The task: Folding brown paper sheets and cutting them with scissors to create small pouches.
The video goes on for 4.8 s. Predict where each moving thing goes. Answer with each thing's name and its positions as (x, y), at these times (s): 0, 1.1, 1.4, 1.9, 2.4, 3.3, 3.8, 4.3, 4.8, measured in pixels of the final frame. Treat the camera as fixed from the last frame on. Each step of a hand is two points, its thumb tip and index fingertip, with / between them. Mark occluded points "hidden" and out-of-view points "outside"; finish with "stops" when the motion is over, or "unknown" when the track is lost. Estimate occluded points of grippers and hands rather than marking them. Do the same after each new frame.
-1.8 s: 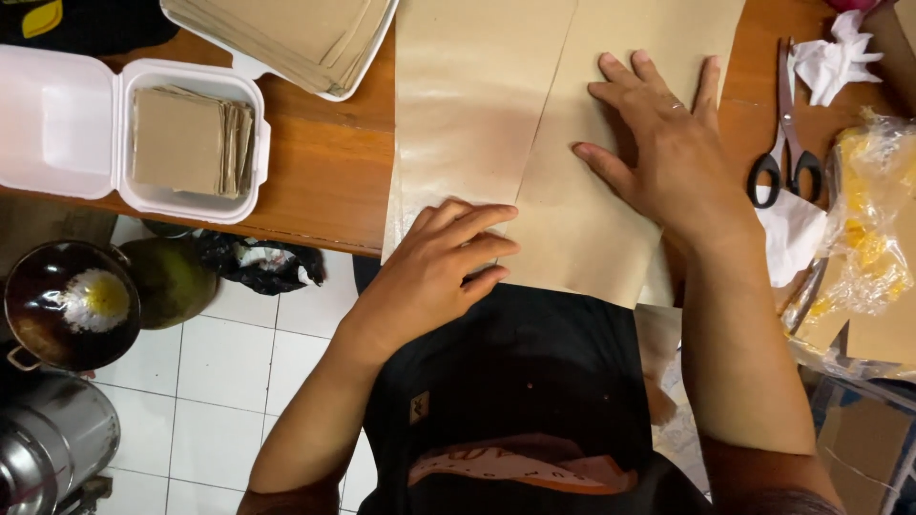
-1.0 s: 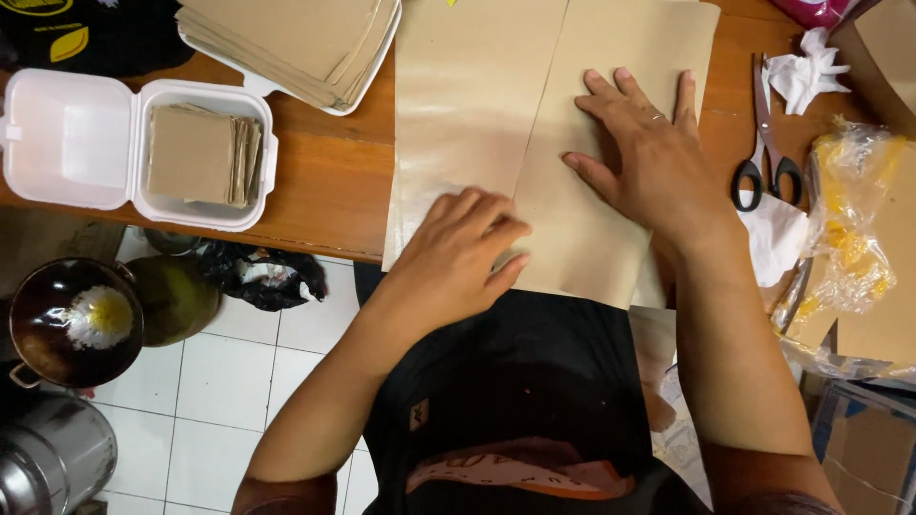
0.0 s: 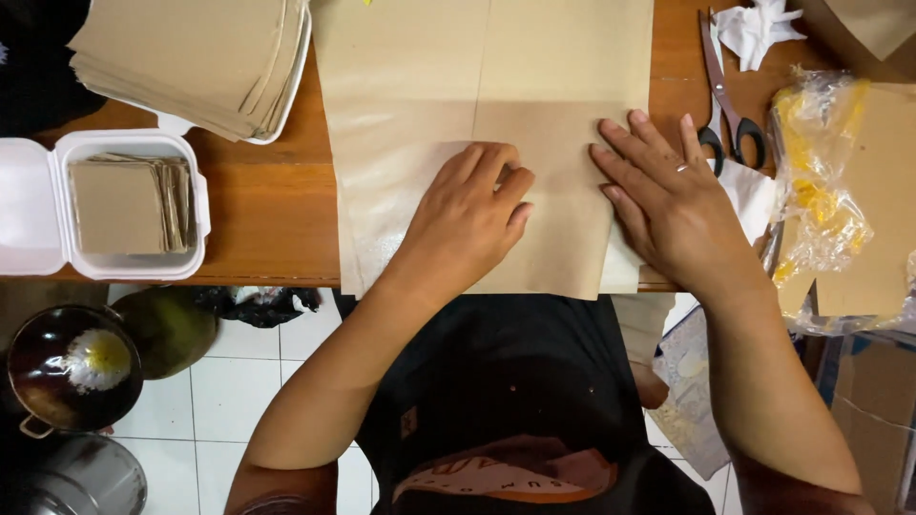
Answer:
folded brown paper sheet: (551, 136) (552, 142) (548, 147) (549, 162) (551, 173) (554, 131) (549, 129) stops
left hand: (523, 201)/(516, 193) (574, 165)/(628, 119) (573, 164)/(624, 122) (568, 167)/(624, 126) (561, 163)/(624, 125) (589, 187)/(600, 136) (588, 188)/(596, 133) (588, 190)/(592, 131) (563, 156)/(539, 92)
right hand: (609, 188)/(592, 152) (629, 198)/(617, 151) (624, 236)/(611, 201) (611, 307)/(592, 278) (635, 318)/(619, 274) (618, 162)/(626, 114) (622, 94)/(646, 23) (618, 50)/outside (615, 123)/(639, 100)

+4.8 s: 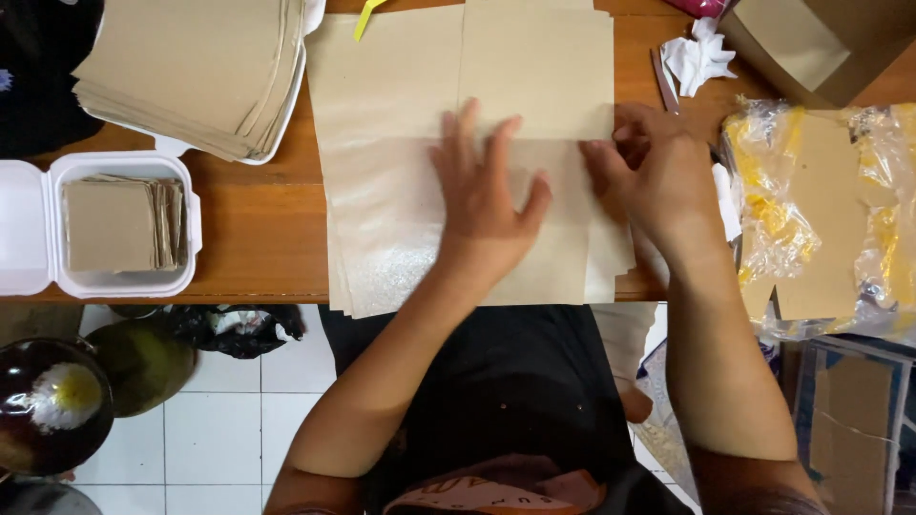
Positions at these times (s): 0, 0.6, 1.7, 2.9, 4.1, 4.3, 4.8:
folded brown paper sheet: (527, 150) (533, 154) (527, 179) (498, 174) (487, 186) (488, 201) (499, 209)
left hand: (540, 179)/(517, 122) (456, 131)/(425, 104) (476, 187)/(480, 164) (442, 149)/(428, 122) (474, 159)/(457, 124) (470, 172)/(453, 146) (468, 169)/(441, 154)
right hand: (586, 150)/(607, 129) (582, 158)/(613, 117) (583, 170)/(585, 144) (567, 175)/(571, 163) (584, 183)/(588, 170) (590, 172)/(598, 160) (592, 159)/(610, 134)

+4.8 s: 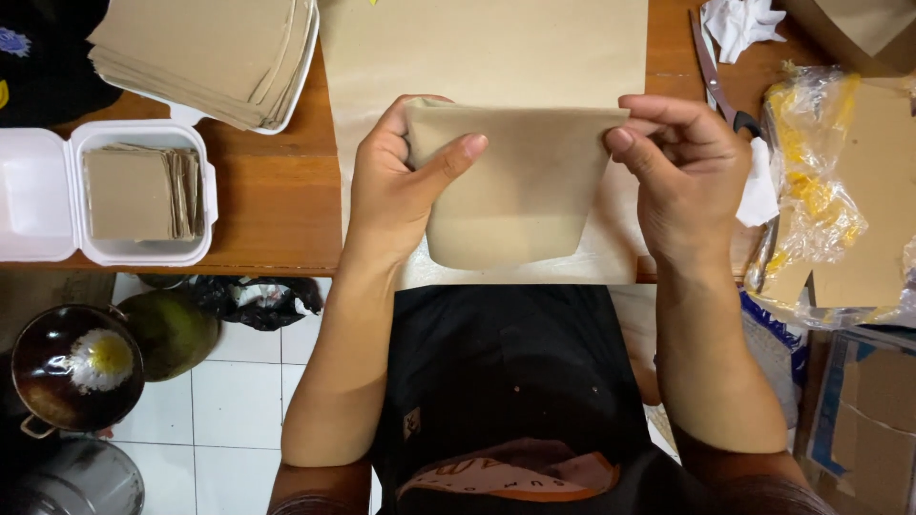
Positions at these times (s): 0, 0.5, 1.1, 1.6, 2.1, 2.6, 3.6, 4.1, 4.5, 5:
folded brown paper sheet: (512, 183) (519, 194) (538, 209) (551, 222) (563, 230) (566, 233) (566, 222) (564, 211) (534, 208) (505, 186)
left hand: (480, 138)/(451, 123) (493, 146)/(474, 123) (464, 133)/(471, 117) (472, 149)/(486, 135) (474, 169)/(479, 168) (472, 167)/(481, 167) (470, 161)/(466, 141) (477, 131)/(475, 128) (468, 112)/(459, 110) (441, 93)/(444, 77)
right hand: (613, 131)/(634, 103) (617, 113)/(625, 102) (616, 113)/(623, 103) (619, 129)/(621, 119) (630, 133)/(635, 128) (634, 139)/(638, 134) (630, 133)/(637, 122) (638, 127)/(641, 123) (621, 145)/(623, 141) (581, 129)/(580, 118)

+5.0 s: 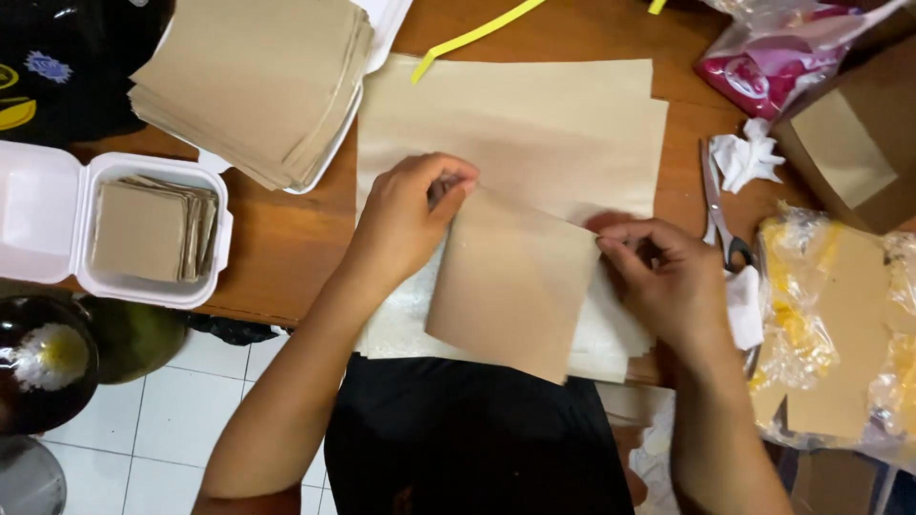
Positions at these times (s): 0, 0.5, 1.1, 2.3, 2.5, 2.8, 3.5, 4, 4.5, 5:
folded brown paper sheet: (512, 283) (539, 270) (546, 222) (548, 229) (547, 229) (549, 225) stops
left hand: (465, 189)/(471, 174) (461, 250)/(462, 241) (508, 308)/(511, 296) (472, 221)/(459, 199) (478, 217)/(460, 188) (494, 242)/(493, 213) (505, 272)/(496, 208) (528, 293)/(494, 206) (525, 323)/(492, 208) (556, 310)/(491, 205)
right hand: (591, 242)/(591, 232) (564, 177)/(543, 164) (513, 284)/(510, 251) (493, 284)/(490, 246) (493, 284)/(490, 244) (495, 285)/(494, 248) (485, 351)/(526, 262) (560, 312)/(618, 236) (493, 385)/(523, 292) (571, 334)/(628, 258)

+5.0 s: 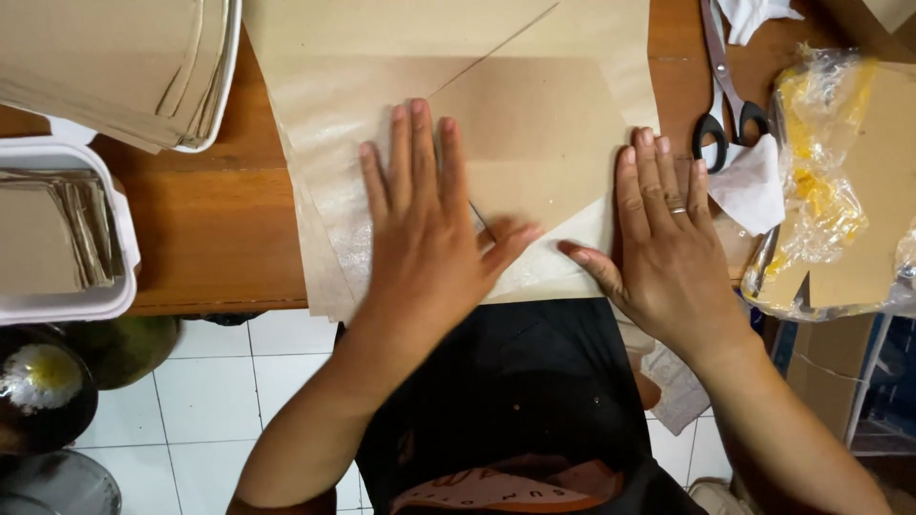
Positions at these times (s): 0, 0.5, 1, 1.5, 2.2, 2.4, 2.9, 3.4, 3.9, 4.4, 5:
folded brown paper sheet: (530, 129) (524, 132) (487, 144) (437, 143) (500, 138) (462, 147) (394, 147) (392, 151) stops
black-handled scissors: (723, 90) (723, 90) (723, 88) (667, 84) (675, 84) (666, 88) (609, 145) (592, 154) (589, 158) (578, 152) (561, 147)
left hand: (546, 233)/(445, 119) (524, 293)/(522, 234) (533, 232)/(504, 176) (539, 173)/(478, 121) (591, 170)/(573, 115) (548, 167)/(525, 116) (484, 150)/(454, 111) (489, 151)/(452, 115) (486, 153)/(449, 117) (485, 156)/(448, 120) (480, 121)/(400, 51)
right hand: (567, 257)/(624, 153) (579, 245)/(624, 156) (720, 151)/(736, 132) (698, 175)/(739, 119) (679, 149)/(712, 123) (694, 147)/(702, 90) (658, 185)/(658, 123) (627, 206)/(636, 144) (630, 211)/(630, 151) (617, 205)/(615, 144) (595, 201)/(595, 138)

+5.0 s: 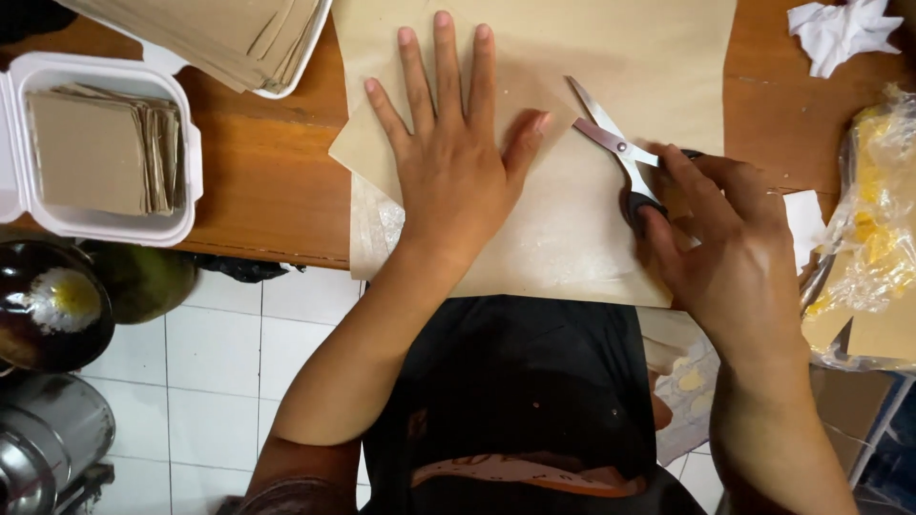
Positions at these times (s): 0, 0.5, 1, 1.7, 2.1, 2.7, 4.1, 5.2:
folded brown paper sheet: (451, 129) (454, 128) (457, 138) (479, 149) (478, 150) (473, 146) (482, 156) (513, 171)
black-handled scissors: (625, 150) (604, 144) (598, 140) (607, 157) (595, 151) (591, 147) (591, 128) (607, 116)
left hand: (548, 113)/(484, 31) (549, 112)/(484, 28) (555, 130)/(484, 39) (539, 134)/(468, 56) (533, 141)/(467, 61) (554, 198)/(539, 119) (474, 38)/outside (513, 72)/(441, 100)
right hand: (651, 209)/(665, 146) (631, 195)/(640, 143) (635, 189)/(635, 143) (618, 207)/(635, 164) (601, 199)/(619, 153) (599, 203)/(612, 149) (595, 158)/(601, 120) (615, 147)/(625, 106)

